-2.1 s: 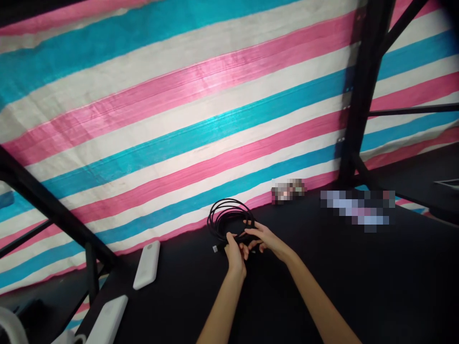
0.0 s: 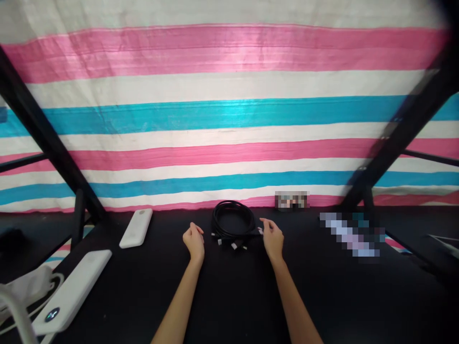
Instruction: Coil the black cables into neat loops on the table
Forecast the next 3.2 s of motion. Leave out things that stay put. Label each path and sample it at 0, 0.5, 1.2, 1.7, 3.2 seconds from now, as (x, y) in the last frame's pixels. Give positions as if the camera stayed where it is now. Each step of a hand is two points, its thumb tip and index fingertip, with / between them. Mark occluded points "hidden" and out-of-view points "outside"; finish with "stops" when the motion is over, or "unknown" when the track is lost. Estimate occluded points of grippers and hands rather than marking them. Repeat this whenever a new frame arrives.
left hand: (194, 223)/(202, 234) (196, 227)/(204, 240) (201, 228)/(209, 244) (201, 228)/(209, 243) (225, 237)/(230, 240)
right hand: (266, 220)/(261, 220) (272, 221)/(263, 222) (265, 221)/(261, 218) (262, 223)/(260, 219) (248, 222)/(246, 215)

